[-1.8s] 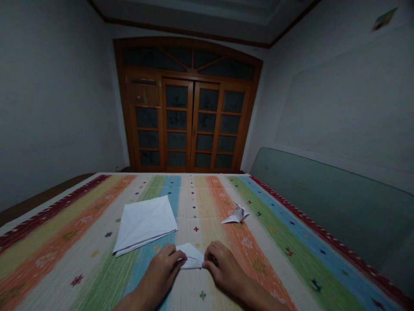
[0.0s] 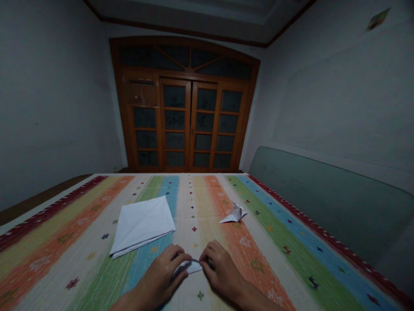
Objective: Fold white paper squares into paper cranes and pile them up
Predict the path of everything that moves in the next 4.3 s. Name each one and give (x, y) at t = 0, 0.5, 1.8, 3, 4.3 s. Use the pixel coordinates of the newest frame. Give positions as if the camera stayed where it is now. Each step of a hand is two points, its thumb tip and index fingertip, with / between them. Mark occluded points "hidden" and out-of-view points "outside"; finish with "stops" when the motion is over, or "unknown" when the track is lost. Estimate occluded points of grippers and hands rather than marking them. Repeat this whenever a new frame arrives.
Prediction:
left hand: (184, 270)/(194, 262) (185, 270)/(190, 268) (180, 263)/(182, 265) (182, 268)/(183, 275) (183, 275)/(183, 283)
right hand: (203, 264)/(200, 265) (202, 269)/(199, 270) (200, 273)/(199, 269) (202, 270)/(200, 269) (200, 273)/(199, 273)

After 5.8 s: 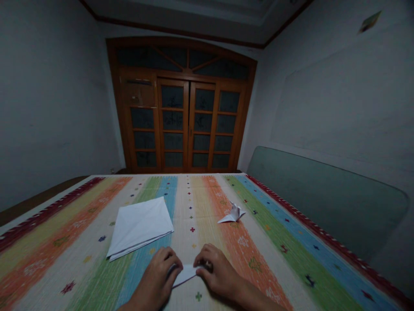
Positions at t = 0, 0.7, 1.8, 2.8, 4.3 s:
white origami paper crane: (185, 274) (188, 272) (189, 273) (190, 271) (182, 243)
left hand: (178, 267)/(182, 273) (175, 281)/(185, 274) (184, 282)/(188, 286) (183, 274)/(192, 260) (181, 251)/(177, 248)
right hand: (200, 273)/(194, 268) (200, 274)/(198, 268) (196, 276)/(192, 278) (194, 280)/(192, 259) (181, 248)/(183, 250)

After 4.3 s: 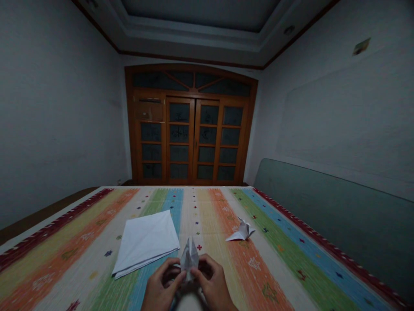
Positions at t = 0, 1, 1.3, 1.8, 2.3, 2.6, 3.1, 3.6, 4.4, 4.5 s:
white origami paper crane: (190, 262) (188, 274) (191, 278) (192, 280) (193, 285) (192, 286) (189, 281) (188, 284) (190, 297) (190, 298)
left hand: (188, 272)/(184, 267) (190, 282)/(187, 281) (192, 287)/(188, 287) (192, 288)/(189, 288) (193, 292)/(190, 294) (193, 292)/(188, 293) (194, 293)/(190, 281) (194, 292)/(188, 298) (181, 277)/(185, 261) (183, 278)/(187, 267)
right hand: (188, 268)/(190, 270) (200, 268)/(195, 255) (202, 272)/(200, 257) (205, 276)/(200, 269) (203, 281)/(204, 283) (205, 283)/(204, 287) (200, 274)/(199, 284) (192, 278)/(195, 272) (192, 296)/(192, 293) (192, 299)/(192, 290)

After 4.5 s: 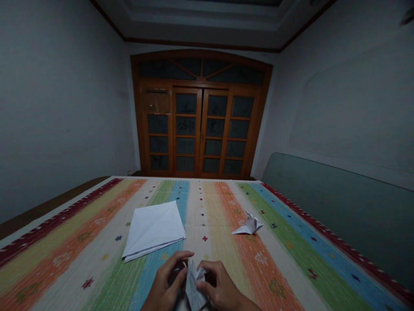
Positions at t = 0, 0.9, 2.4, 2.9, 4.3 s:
white origami paper crane: (195, 285) (197, 287) (196, 280) (195, 282) (195, 269)
left hand: (189, 266)/(193, 257) (190, 272)/(188, 275) (190, 266)/(190, 272) (191, 270)/(188, 267) (192, 279)/(194, 279)
right hand: (197, 285)/(197, 277) (196, 285)/(199, 278) (194, 276)/(194, 274) (193, 281)/(192, 271) (195, 279)/(195, 258)

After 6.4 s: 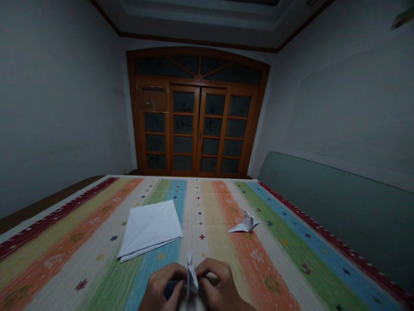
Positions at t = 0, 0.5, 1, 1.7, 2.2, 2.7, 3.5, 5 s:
white origami paper crane: (191, 276) (192, 278) (193, 285) (193, 276) (207, 244) (233, 220) stops
left hand: (181, 279)/(188, 284) (181, 282)/(185, 289) (176, 290)/(184, 296) (181, 275)/(186, 285) (183, 272)/(188, 255) (188, 274)/(191, 276) (189, 274)/(192, 281) (167, 246)/(172, 242)
right hand: (199, 278)/(195, 283) (203, 282)/(194, 283) (203, 291)/(194, 292) (201, 280)/(196, 285) (215, 246)/(212, 249) (238, 223)/(232, 222) (242, 224)/(233, 219) (209, 263)/(202, 261)

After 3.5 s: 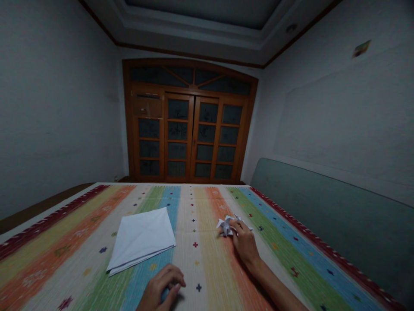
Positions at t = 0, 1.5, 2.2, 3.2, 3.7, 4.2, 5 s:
white paper square: (143, 237) (143, 237) (143, 236) (141, 238) (161, 256) (180, 272) (183, 275)
left hand: (182, 284)/(185, 292) (159, 256)/(165, 252) (148, 250)/(153, 247) (147, 253)/(151, 255) (173, 278)/(179, 278) outside/(209, 308) (171, 282)/(179, 255)
right hand: (234, 230)/(226, 225) (203, 271)/(195, 270) (203, 271)/(196, 270) (203, 271)/(194, 266) (207, 281)/(193, 260) (201, 284)/(189, 271) (196, 287)/(193, 253)

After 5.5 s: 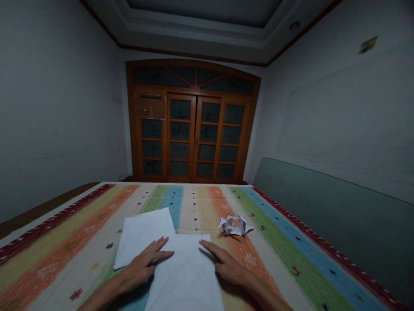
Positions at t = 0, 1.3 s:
white paper square: (186, 272) (185, 253)
right hand: (217, 269)/(199, 244) (210, 252)/(202, 254)

